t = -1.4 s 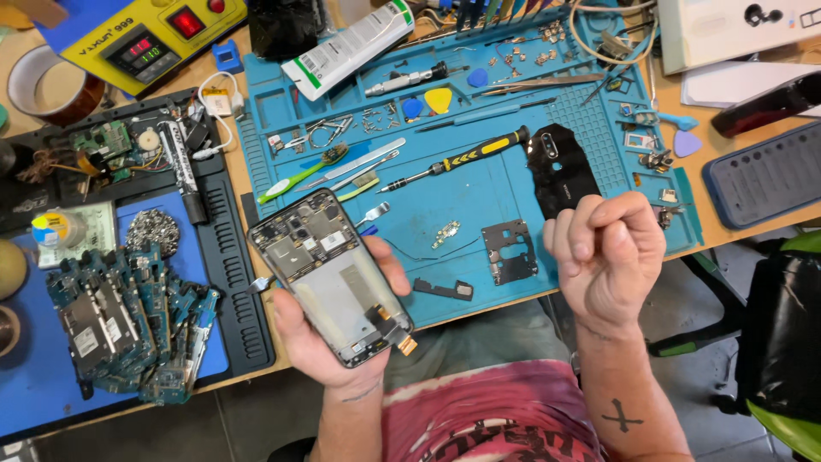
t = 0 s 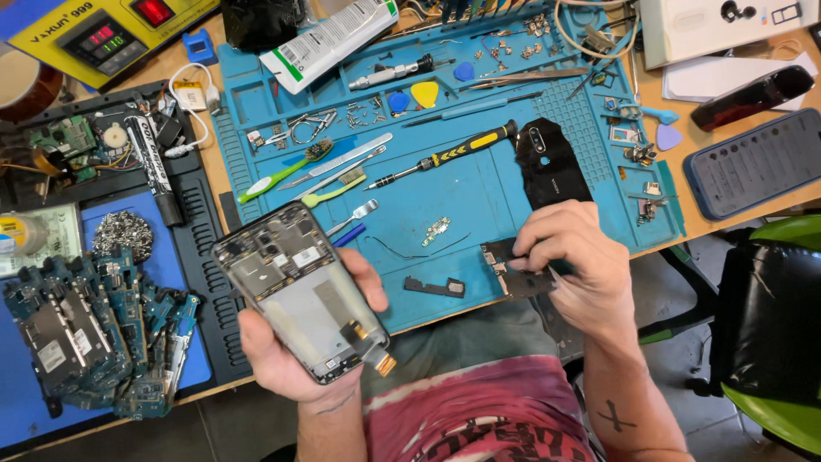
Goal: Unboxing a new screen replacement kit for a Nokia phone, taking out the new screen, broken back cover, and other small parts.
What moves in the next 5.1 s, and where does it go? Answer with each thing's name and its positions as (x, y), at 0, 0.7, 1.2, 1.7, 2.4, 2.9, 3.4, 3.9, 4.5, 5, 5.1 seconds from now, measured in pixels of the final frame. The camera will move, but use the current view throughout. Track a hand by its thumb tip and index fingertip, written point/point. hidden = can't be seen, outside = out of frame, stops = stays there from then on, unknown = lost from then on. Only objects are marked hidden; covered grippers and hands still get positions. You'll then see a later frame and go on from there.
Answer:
opened phone chassis with flex cable: (301, 291) (290, 299) (337, 294) (343, 284) (357, 275) (364, 276) (386, 280) (392, 287) (386, 290) stops
black motherboard cover plate: (516, 268) (498, 269) (480, 255) (479, 252) (485, 263) (489, 268) (469, 271) (393, 248) (383, 253) stops
left hand: (248, 323)/(316, 254) (240, 335)/(304, 267) (287, 318)/(368, 257) (298, 306)/(369, 250) (311, 293)/(381, 243) (323, 292)/(379, 242) (348, 299)/(392, 243) (351, 304)/(400, 244) (345, 305)/(397, 244) stops
right hand: (514, 258)/(533, 276) (505, 268)/(506, 255) (495, 246)/(488, 230) (491, 244)/(487, 229) (501, 241)/(499, 226) (507, 241)/(500, 239) (498, 235)/(509, 221) (424, 218)/(449, 194) (410, 218)/(433, 208) stops

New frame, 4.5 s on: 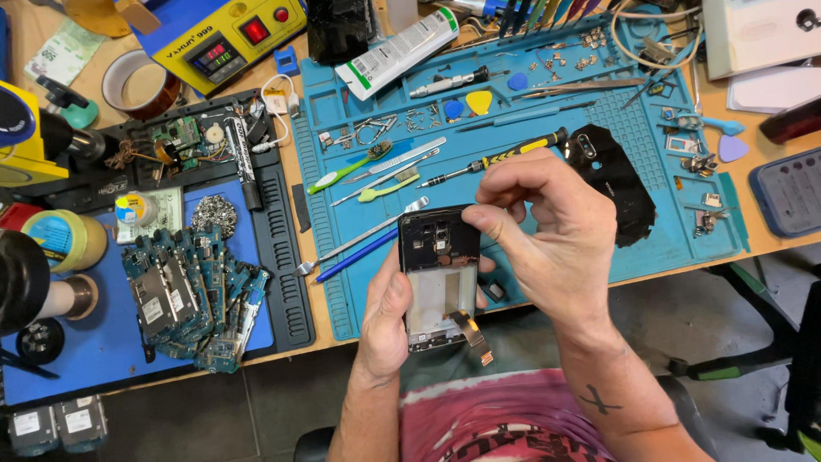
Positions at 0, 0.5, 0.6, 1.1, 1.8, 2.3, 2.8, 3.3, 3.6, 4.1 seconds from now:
opened phone chassis with flex cable: (439, 277) (436, 276) (437, 276) (436, 275) (403, 269) (390, 269) (434, 271) (528, 235) (534, 225) (532, 222)
black motherboard cover plate: (441, 240) (437, 238) (437, 239) (439, 244) (560, 227) (550, 220) (557, 215) hidden hidden hidden
left hand: (403, 284)/(450, 238) (403, 284)/(448, 237) (402, 284)/(448, 237) (400, 283)/(449, 241) (361, 279)/(423, 240) (352, 276)/(412, 244) (409, 262)/(427, 241) (459, 264)/(458, 242) (367, 220)/(366, 204) (363, 244)/(351, 229)
right hand: (467, 210)/(490, 201) (466, 211)/(488, 203) (465, 211)/(487, 203) (477, 223)/(508, 195) (577, 199)/(582, 184) (550, 223)/(558, 195) (557, 274)/(538, 235) (535, 269)/(531, 208) (537, 259)/(544, 196) (534, 258)/(546, 196)

